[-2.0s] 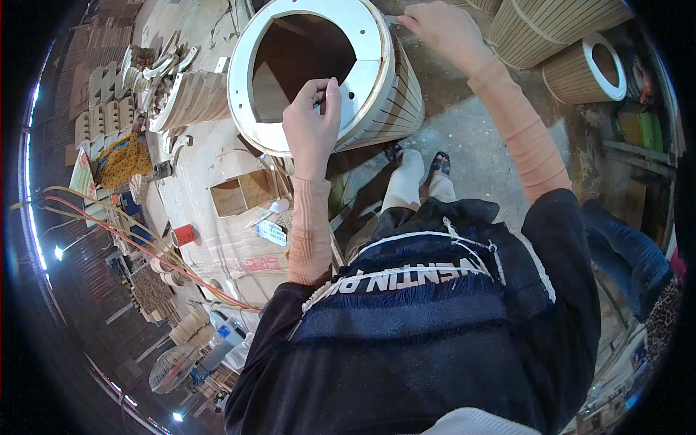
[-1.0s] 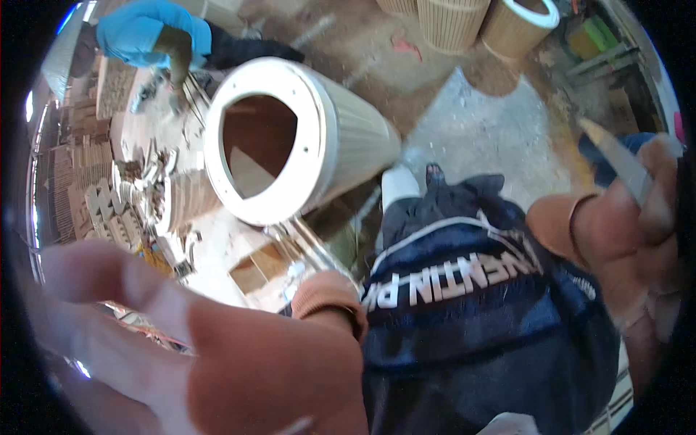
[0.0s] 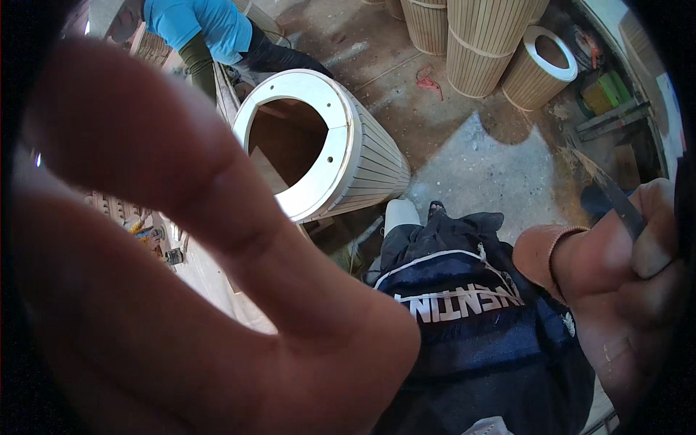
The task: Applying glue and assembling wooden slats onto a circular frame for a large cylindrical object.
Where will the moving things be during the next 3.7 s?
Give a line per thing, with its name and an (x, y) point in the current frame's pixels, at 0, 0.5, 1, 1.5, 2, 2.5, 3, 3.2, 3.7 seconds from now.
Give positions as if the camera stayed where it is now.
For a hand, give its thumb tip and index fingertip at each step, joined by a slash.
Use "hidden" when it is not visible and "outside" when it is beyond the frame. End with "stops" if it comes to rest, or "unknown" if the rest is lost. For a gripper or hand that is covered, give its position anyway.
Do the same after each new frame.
thin metal knife: (614, 198) (613, 193) (613, 194) (619, 192) (622, 198) (639, 201) (631, 168) (637, 166) (642, 167)
left hand: (144, 326)/(145, 215) (148, 357)/(114, 243) (156, 382)/(90, 253) (172, 413)/(74, 290) outside/(67, 316) (219, 327)/(227, 200) (267, 224)/(341, 158) (259, 307)/(400, 239) (406, 242)/(424, 214)

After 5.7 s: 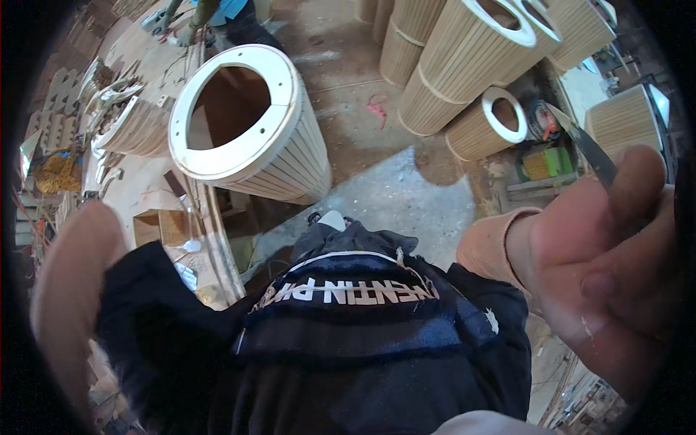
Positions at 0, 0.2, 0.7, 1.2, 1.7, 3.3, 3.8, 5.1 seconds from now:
slatted wooden cylinder with white ring top: (250, 123) (250, 123) (250, 123) (250, 123) (245, 126) hidden (245, 141) (244, 141)
thin metal knife: (593, 156) (612, 162) (547, 162) (354, 103) (306, 75) (300, 77) stops

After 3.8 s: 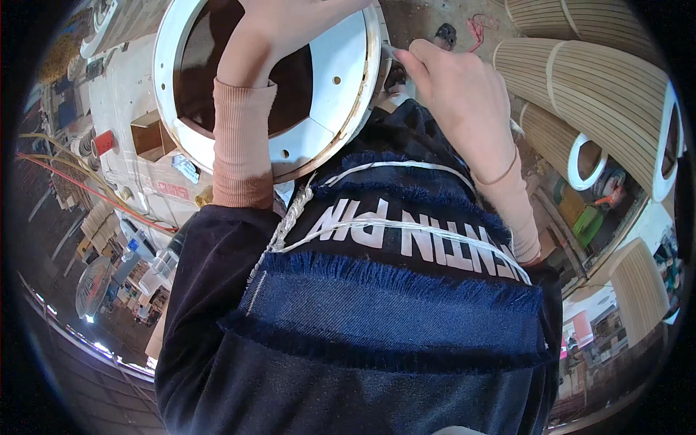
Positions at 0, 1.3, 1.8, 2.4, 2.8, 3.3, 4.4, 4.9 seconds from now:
thin metal knife: (391, 51) (393, 41) (405, 61) (509, 73) (460, 98) (455, 97) (452, 109) (450, 106)
right hand: (405, 56)/(421, 66) (404, 53)/(422, 62) (415, 75)/(425, 77) (499, 82)/(453, 48) (433, 59)/(411, 59) (419, 61)/(414, 94) (414, 76)/(414, 98) (417, 72)/(415, 94)

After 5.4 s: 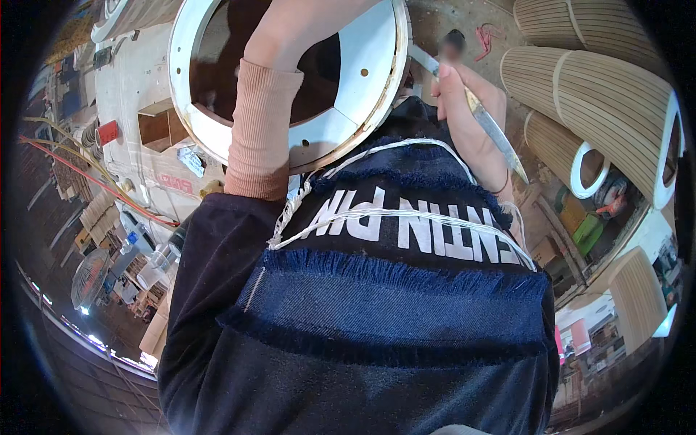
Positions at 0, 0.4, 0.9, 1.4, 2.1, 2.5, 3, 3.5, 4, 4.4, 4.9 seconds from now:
slatted wooden cylinder with white ring top: (289, 71) (290, 73) (290, 72) (291, 69) (289, 70) (292, 57) (297, 39) (292, 6) (285, 13) (296, 20) (295, 24)
thin metal knife: (474, 104) (476, 99) (488, 96) (474, 109) (464, 105) (464, 126) (487, 83) outside outside outside outside
right hand: (439, 70)/(436, 92) (439, 64)/(440, 92) (450, 65)/(448, 97) (438, 78)/(436, 94) (436, 76)/(437, 97) (432, 104)/(436, 124) (450, 56)/(449, 79) outside outside outside outside

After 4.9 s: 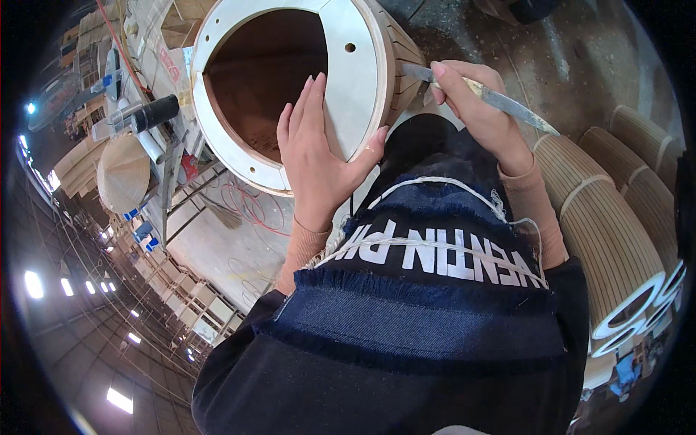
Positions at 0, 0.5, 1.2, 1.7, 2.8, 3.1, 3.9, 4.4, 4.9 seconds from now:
slatted wooden cylinder with white ring top: (304, 87) (304, 86) (308, 83) (309, 82) (308, 82) (308, 82) (311, 79) (303, 72) (298, 73)
thin metal knife: (478, 91) (465, 106) (480, 96) (464, 114) (445, 125) (464, 109) (471, 104) (485, 37) outside
right hand: (437, 70)/(447, 100) (425, 74)/(440, 101) (437, 81)/(436, 94) (425, 86)/(429, 103) (418, 93)/(425, 110) (426, 81)/(425, 116) (432, 77)/(438, 98) (432, 28)/(446, 53) outside/(415, 10)

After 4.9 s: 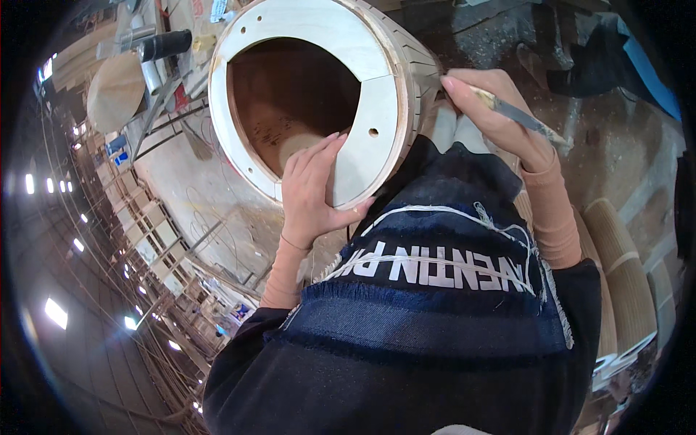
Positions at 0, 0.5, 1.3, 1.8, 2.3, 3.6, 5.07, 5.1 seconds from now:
slatted wooden cylinder with white ring top: (321, 103) (322, 98) (262, 152) (262, 152) (260, 133) (316, 102) stops
thin metal knife: (498, 105) (494, 81) (284, 291) (245, 198) (227, 135) (230, 74) hidden hidden
left hand: (365, 196)/(342, 138) (366, 192)/(335, 145) (298, 306)/(280, 288) (208, 291)/(210, 276) (222, 145)/(232, 141) (243, 52)/(253, 50) (244, 45)/(252, 44) (248, 44)/(255, 42)
right hand: (444, 84)/(453, 97) (446, 77)/(462, 92) (271, 298)/(289, 307) (250, 281)/(263, 277) (296, 160)/(296, 145) (353, 130)/(369, 119) stops

